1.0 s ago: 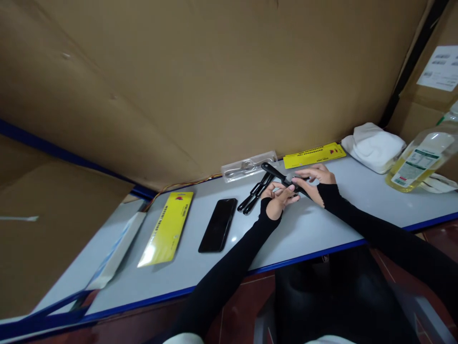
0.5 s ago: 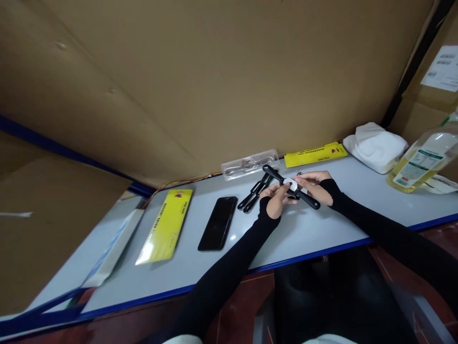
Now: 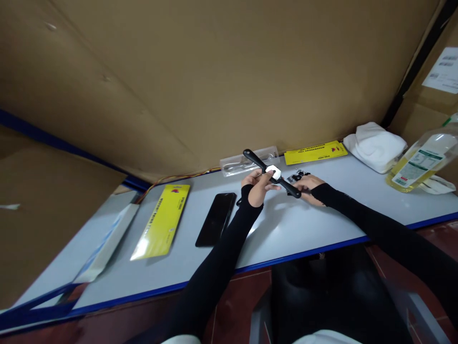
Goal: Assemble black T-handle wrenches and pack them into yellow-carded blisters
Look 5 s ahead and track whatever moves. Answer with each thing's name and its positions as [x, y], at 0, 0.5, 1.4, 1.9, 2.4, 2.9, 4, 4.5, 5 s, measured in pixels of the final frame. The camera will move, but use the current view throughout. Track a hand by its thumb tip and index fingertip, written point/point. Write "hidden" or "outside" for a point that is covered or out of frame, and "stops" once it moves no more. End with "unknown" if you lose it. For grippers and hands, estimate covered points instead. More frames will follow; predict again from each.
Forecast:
black two-handled wrench body: [273, 174] [277, 178] [295, 198] [296, 196] [294, 195] [292, 196] [292, 190] [293, 192] [304, 205]
small black clamp plate: hidden [297, 184] [298, 194] [297, 194] [294, 194] [292, 194] [293, 189] [294, 190] [305, 203]
left hand: [275, 170]/[268, 174] [279, 175]/[273, 177] [298, 186]/[296, 192] [300, 187]/[296, 193] [296, 187]/[291, 193] [294, 188]/[289, 192] [296, 182]/[293, 187] [296, 183]/[293, 188] [306, 194]/[306, 201]

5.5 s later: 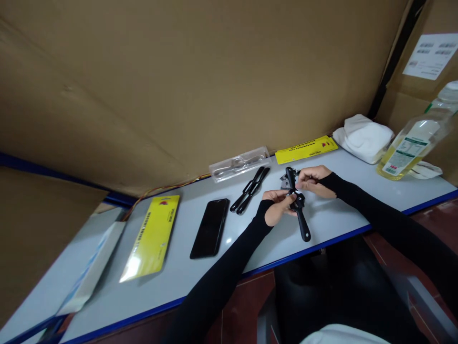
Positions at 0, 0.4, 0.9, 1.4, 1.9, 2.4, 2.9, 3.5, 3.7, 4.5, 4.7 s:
black two-handled wrench body: [297, 202] [290, 193] [286, 191] [284, 190] [285, 190] [286, 191] [286, 191] [287, 194] [287, 194] [283, 190] [288, 196]
small black clamp plate: [300, 200] [292, 192] [288, 190] [286, 188] hidden hidden hidden hidden hidden hidden hidden
small metal screw: hidden hidden [295, 176] [291, 181] [290, 188] [287, 186] [288, 187] [289, 191] hidden hidden hidden
left hand: [302, 194]/[299, 198] [294, 186]/[292, 189] [292, 185]/[287, 188] [289, 183]/[285, 186] [292, 185]/[286, 188] [290, 184]/[283, 191] [290, 185]/[279, 194] [293, 187]/[282, 194] [293, 187]/[283, 195] [285, 185]/[277, 191] [288, 187]/[280, 192]
right hand: [293, 191]/[303, 188] [290, 190]/[299, 192] [298, 181]/[297, 175] [291, 183]/[293, 180] [286, 193]/[299, 190] [287, 188]/[300, 194] [289, 188]/[301, 193] [290, 192]/[295, 193] [289, 194]/[288, 189] [291, 194]/[287, 187] [288, 191]/[295, 192]

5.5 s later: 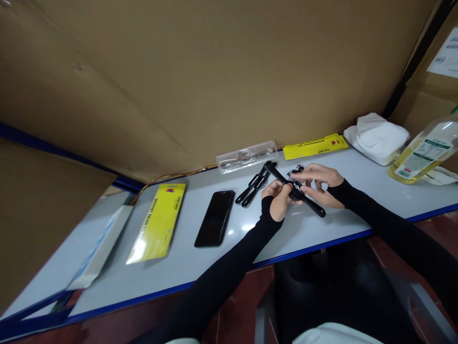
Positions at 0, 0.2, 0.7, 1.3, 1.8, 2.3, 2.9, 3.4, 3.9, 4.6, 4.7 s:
black two-handled wrench body: [296, 189] [295, 190] [296, 190] [298, 191] [295, 190] [292, 187] [295, 188] [295, 187] [297, 192] [296, 198] [297, 199]
left hand: [296, 182]/[286, 189] [298, 182]/[286, 190] [299, 182]/[286, 190] [304, 185]/[293, 192] [297, 182]/[287, 189] [296, 179]/[286, 188] [301, 181]/[290, 189] [303, 184]/[294, 188] [304, 183]/[294, 190] [303, 186]/[296, 192] [303, 187]/[297, 192]
right hand: [301, 187]/[294, 182] [300, 191]/[294, 184] [299, 192]/[296, 191] [299, 194]/[302, 188] [298, 191]/[301, 185] [300, 191]/[297, 186] [300, 187]/[308, 190] [299, 189]/[302, 191] [301, 191]/[299, 189] [304, 187]/[296, 195] [304, 189]/[297, 195]

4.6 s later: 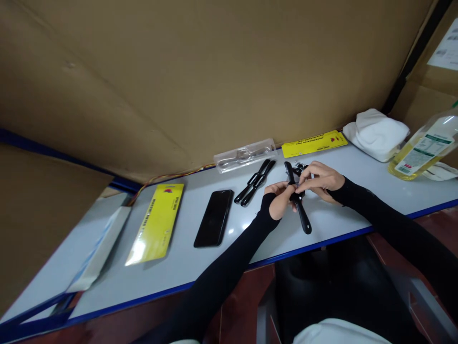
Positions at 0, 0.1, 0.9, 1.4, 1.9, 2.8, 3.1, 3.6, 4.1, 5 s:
black two-handled wrench body: [296, 196] [297, 197] [296, 195] [295, 194] [295, 189] stops
left hand: [303, 184]/[296, 190] [303, 185]/[297, 190] [304, 184]/[295, 189] [298, 183]/[293, 187] [300, 181]/[289, 188] [299, 177]/[289, 188] [300, 181]/[294, 186] [295, 176]/[289, 184] [299, 180]/[292, 187] [297, 179]/[289, 187]
right hand: [304, 185]/[296, 193] [303, 187]/[297, 193] [298, 189]/[303, 190] [300, 186]/[304, 189] [298, 192]/[300, 178] [298, 190]/[298, 175] [300, 187]/[301, 186] [298, 195]/[307, 194] [297, 196]/[298, 183] [297, 195]/[307, 187]

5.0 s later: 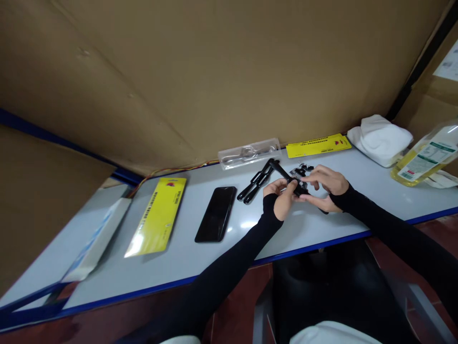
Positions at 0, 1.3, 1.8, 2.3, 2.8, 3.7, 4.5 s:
left hand: [303, 179]/[293, 187] [301, 177]/[293, 185] [303, 179]/[295, 186] [304, 180]/[299, 182] [298, 176]/[287, 187] [308, 178]/[301, 185] [307, 180]/[304, 182]
right hand: [302, 195]/[312, 188] [302, 194]/[309, 189] [302, 197]/[304, 181] [306, 194]/[300, 182] [304, 194]/[296, 184] [304, 188]/[308, 178] [300, 184]/[298, 180]

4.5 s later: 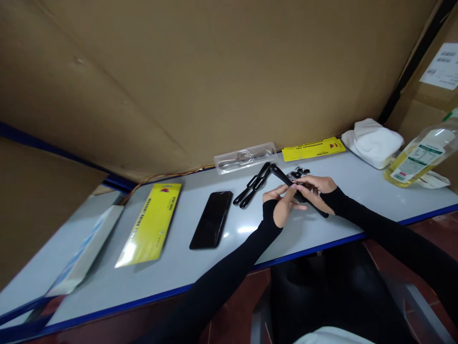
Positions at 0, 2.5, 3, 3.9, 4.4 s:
black two-handled wrench body: [298, 190] [301, 186] [298, 191] [288, 206] [284, 207]
clear plastic blister: [245, 158] [298, 193] [304, 198] [290, 211] [289, 210]
yellow backing card: [313, 149] [313, 149] [315, 150] [331, 130] [331, 133]
left hand: [303, 183]/[300, 185] [298, 179]/[291, 176] [302, 181]/[301, 178] [298, 205]/[302, 191] [293, 207]/[292, 194]
right hand: [296, 187]/[294, 184] [301, 191]/[294, 185] [313, 160]/[308, 141] [330, 130]/[320, 123] [327, 135]/[312, 135]

